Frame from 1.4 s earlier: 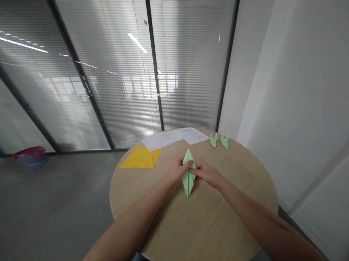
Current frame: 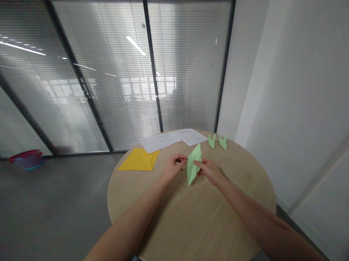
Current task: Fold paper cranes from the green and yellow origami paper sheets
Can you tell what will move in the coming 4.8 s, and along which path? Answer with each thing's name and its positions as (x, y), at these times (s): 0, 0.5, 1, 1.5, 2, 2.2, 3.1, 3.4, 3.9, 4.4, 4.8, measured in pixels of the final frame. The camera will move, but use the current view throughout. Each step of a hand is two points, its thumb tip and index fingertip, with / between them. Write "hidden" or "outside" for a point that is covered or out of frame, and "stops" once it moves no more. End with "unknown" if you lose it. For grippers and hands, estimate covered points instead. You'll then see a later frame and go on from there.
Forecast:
large green folded origami paper: (194, 164) (193, 166) (190, 170) (193, 165) (194, 162) (195, 162) (192, 157) (193, 159) (189, 162) stops
left hand: (188, 161)/(187, 160) (189, 164)/(187, 164) (189, 162)/(188, 163) (192, 166)/(189, 168) (189, 162)/(191, 162) (193, 167)/(195, 166) (193, 166)/(191, 160) (194, 167)/(194, 162) (190, 161)/(191, 160) (188, 161)/(189, 162) (192, 162)/(192, 163)
right hand: (193, 162)/(192, 164) (192, 164)/(191, 167) (189, 169)/(189, 172) (192, 164)/(191, 165) (194, 162)/(192, 163) (194, 162)/(192, 163) (194, 163)/(190, 164) (194, 163)/(193, 161) (194, 163)/(193, 161) (194, 162)/(193, 158) (193, 164)/(193, 162)

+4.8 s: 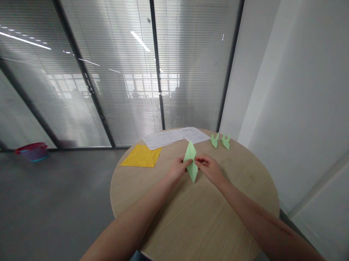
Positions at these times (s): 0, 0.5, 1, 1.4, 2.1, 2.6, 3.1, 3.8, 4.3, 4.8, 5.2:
large green folded origami paper: (191, 161) (192, 160) (190, 169) (190, 170) (194, 164) (196, 162) (196, 162) (195, 165) (194, 167) (194, 168) (197, 164)
left hand: (195, 161)/(194, 162) (194, 161)/(195, 163) (194, 160)/(193, 162) (195, 161)/(195, 163) (192, 156)/(192, 155) (191, 158)/(191, 161) (190, 157)/(190, 163) (195, 161)/(192, 168) (193, 161)/(190, 167) (193, 159)/(192, 163) (196, 164)/(192, 171)
right hand: (195, 162)/(195, 160) (193, 163)/(192, 166) (190, 170)/(194, 175) (190, 170)/(190, 172) (194, 164)/(194, 166) (196, 161)/(195, 163) (195, 161)/(195, 162) (194, 162)/(196, 166) (193, 164)/(195, 169) (193, 165)/(194, 170) (196, 161)/(196, 165)

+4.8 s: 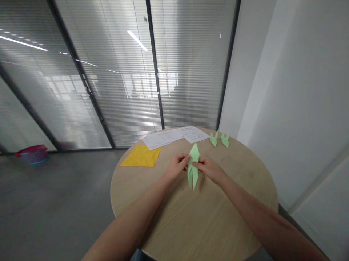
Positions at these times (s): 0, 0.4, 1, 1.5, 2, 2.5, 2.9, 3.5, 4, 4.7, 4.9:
large green folded origami paper: (194, 166) (196, 162) (196, 161) (194, 161) (199, 155) (194, 162) stops
left hand: (192, 158)/(191, 162) (195, 162)/(191, 169) (197, 166)/(193, 174) (197, 170)/(195, 174) (199, 171)/(197, 175) (190, 159)/(190, 158) (191, 160)/(191, 158) (190, 159)/(189, 152) (191, 159)/(189, 155) stops

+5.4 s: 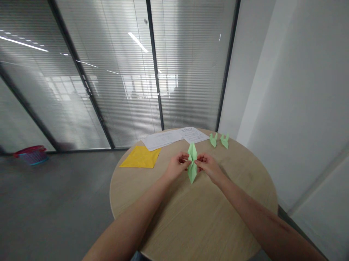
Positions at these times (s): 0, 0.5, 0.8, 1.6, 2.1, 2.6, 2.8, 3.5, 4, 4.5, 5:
large green folded origami paper: (193, 162) (192, 162) (192, 163) (195, 156) (196, 153) (195, 160) stops

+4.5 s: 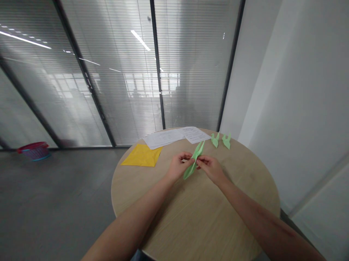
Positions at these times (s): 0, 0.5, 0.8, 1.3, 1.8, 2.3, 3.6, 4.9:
large green folded origami paper: (194, 160) (194, 159) (194, 160) (194, 161) (194, 162) (195, 164) (191, 178) (196, 171)
left hand: (195, 160)/(193, 159) (194, 158)/(193, 160) (194, 156)/(192, 161) (193, 158)/(192, 162) (193, 159)/(193, 161) (194, 161)/(193, 164) (188, 155)/(187, 160) (182, 149)/(181, 153)
right hand: (196, 161)/(195, 162) (196, 161)/(196, 161) (196, 161)/(199, 159) (197, 161)/(199, 157) (196, 161)/(194, 159) (196, 161)/(194, 163) (188, 175)/(190, 177) (193, 167)/(193, 170)

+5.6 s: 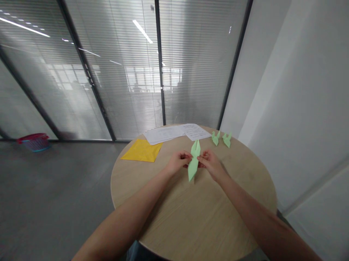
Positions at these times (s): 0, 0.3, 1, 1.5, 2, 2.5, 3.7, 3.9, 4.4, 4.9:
large green folded origami paper: (194, 160) (194, 160) (193, 159) (191, 161) (192, 161) (193, 160) (190, 158) (191, 160) (193, 161) (193, 153)
right hand: (197, 157)/(201, 155) (198, 156)/(198, 156) (197, 160)/(195, 155) (195, 160)/(194, 158) (195, 159)/(197, 159) (196, 159)/(194, 158) stops

